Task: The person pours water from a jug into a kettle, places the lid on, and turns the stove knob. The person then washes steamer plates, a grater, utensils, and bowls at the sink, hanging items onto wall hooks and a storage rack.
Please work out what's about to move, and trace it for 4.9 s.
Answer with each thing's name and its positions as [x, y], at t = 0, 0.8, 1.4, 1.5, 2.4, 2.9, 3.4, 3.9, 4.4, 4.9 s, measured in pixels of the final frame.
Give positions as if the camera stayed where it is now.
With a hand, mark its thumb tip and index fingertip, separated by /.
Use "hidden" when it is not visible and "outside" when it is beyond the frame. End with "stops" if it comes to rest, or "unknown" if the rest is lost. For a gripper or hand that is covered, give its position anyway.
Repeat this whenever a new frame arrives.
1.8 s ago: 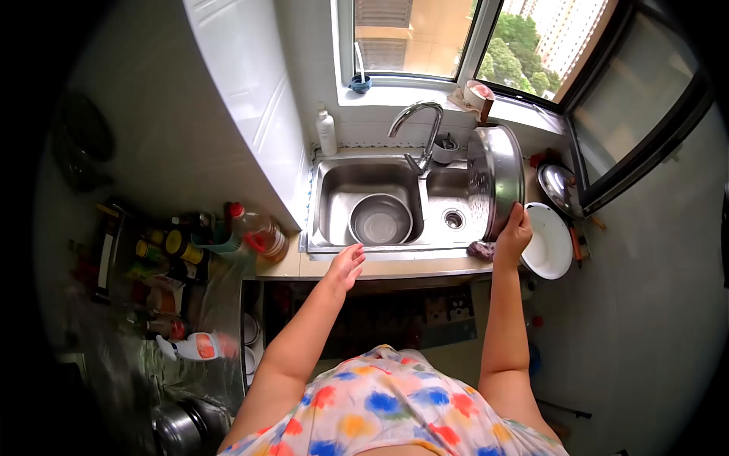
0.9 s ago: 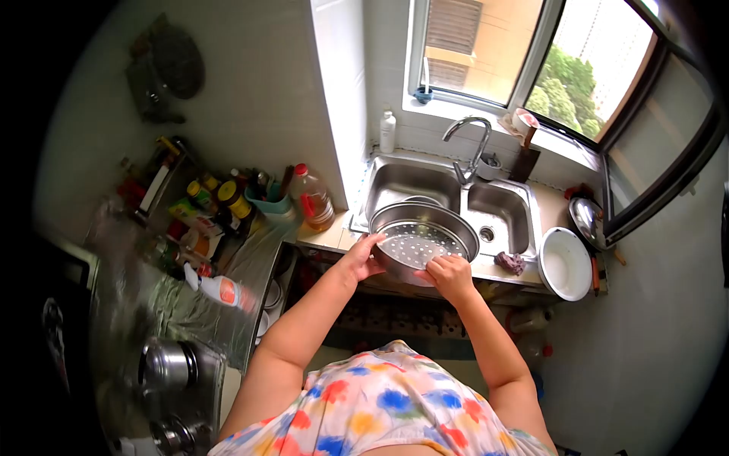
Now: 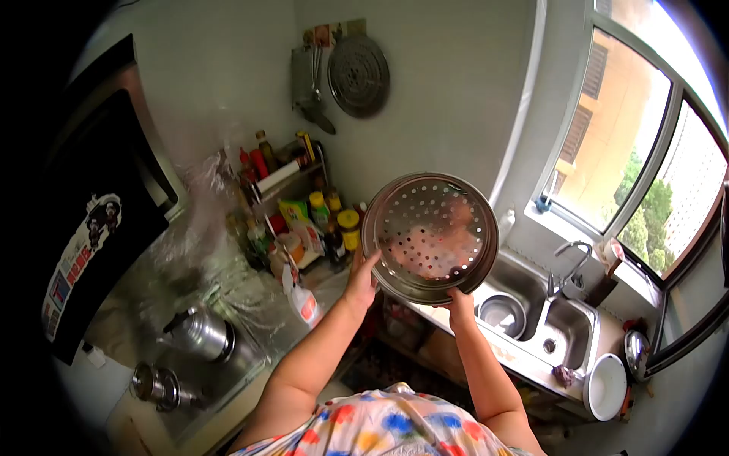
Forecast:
perforated steel steamer tray: [429, 238] [371, 70] [364, 65] [363, 66] [358, 76] [357, 79] [352, 78] [352, 81] [352, 81] hidden
left hand: [378, 254]/[373, 242] [334, 216]/[336, 212] [334, 220]/[336, 217] [333, 221]/[336, 218] [327, 225]/[331, 223] [320, 227]/[326, 224] [320, 221]/[325, 219] [371, 240]/[374, 238] [484, 304]/[486, 301] [553, 343]/[553, 342]
right hand: [449, 288]/[448, 275] [389, 107]/[400, 98] [377, 99]/[393, 92] [376, 99]/[393, 92] [362, 112]/[375, 113] [353, 116]/[363, 118] [343, 117]/[354, 124] [370, 199]/[379, 195] [535, 331]/[533, 329] [594, 374]/[591, 372]

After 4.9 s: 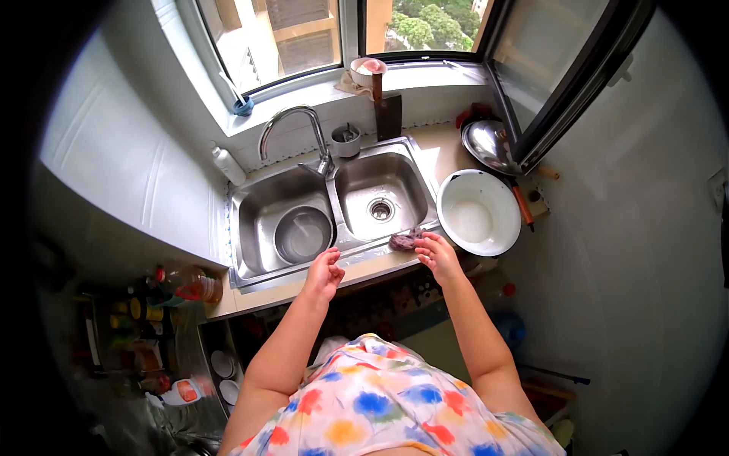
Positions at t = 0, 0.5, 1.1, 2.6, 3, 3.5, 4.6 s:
white enamel basin: [478, 213] [478, 211] [439, 204] [379, 198] stops
steel mixing bowl: [304, 235] [304, 235] [304, 235] [304, 235] [301, 235] [298, 236] [420, 187]
left hand: [333, 253]/[335, 249] [370, 221]/[371, 219] [355, 219]/[357, 218] [292, 254]/[292, 251] [259, 250]/[261, 248] [251, 250]/[254, 248] [334, 203]/[337, 200]
right hand: [427, 239]/[425, 234] [474, 244]/[465, 250] [447, 243]/[445, 241] [370, 215]/[374, 211] [318, 231]/[332, 228] [315, 245]/[316, 244] [437, 213]/[436, 216]

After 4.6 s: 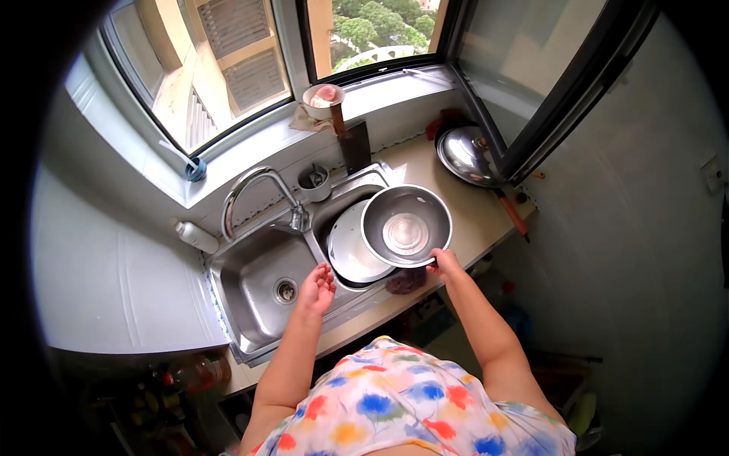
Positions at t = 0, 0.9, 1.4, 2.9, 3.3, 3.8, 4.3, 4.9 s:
steel mixing bowl: [407, 226] [424, 208] [425, 207] [425, 207] [425, 207] [425, 207] hidden hidden
steel wok lid: [469, 155] [469, 155] [463, 150] [460, 146] [453, 147] [429, 140] [420, 200] [428, 209]
left hand: [322, 270]/[323, 264] [408, 238]/[402, 236] [385, 244]/[382, 242] [400, 241]/[400, 238] [390, 251]/[393, 247] [361, 271]/[366, 266] [376, 248]/[368, 240] [392, 241]/[385, 237]
right hand: [430, 252]/[429, 254] [459, 223]/[461, 226] [445, 174]/[451, 148] [472, 159]/[465, 145] [466, 158]/[461, 145] [463, 159]/[457, 141] [455, 233]/[464, 221] [481, 228]/[478, 228]

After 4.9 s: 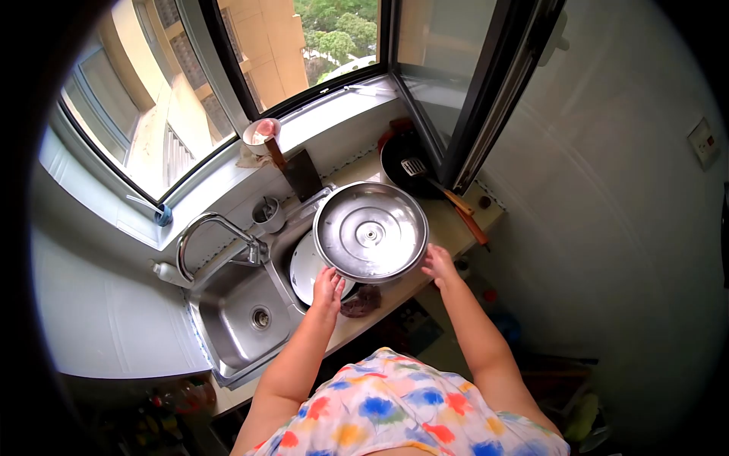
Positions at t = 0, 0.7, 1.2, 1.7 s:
black wok with wooden handle: [413, 165] [417, 164] [429, 167] [465, 184]
left hand: [333, 268]/[329, 264] [351, 276]/[350, 275] [360, 276]/[356, 275] [360, 276]/[351, 274]
right hand: [429, 244]/[428, 244] [459, 221]/[459, 220] [469, 219]/[473, 221] [489, 249]/[492, 249]

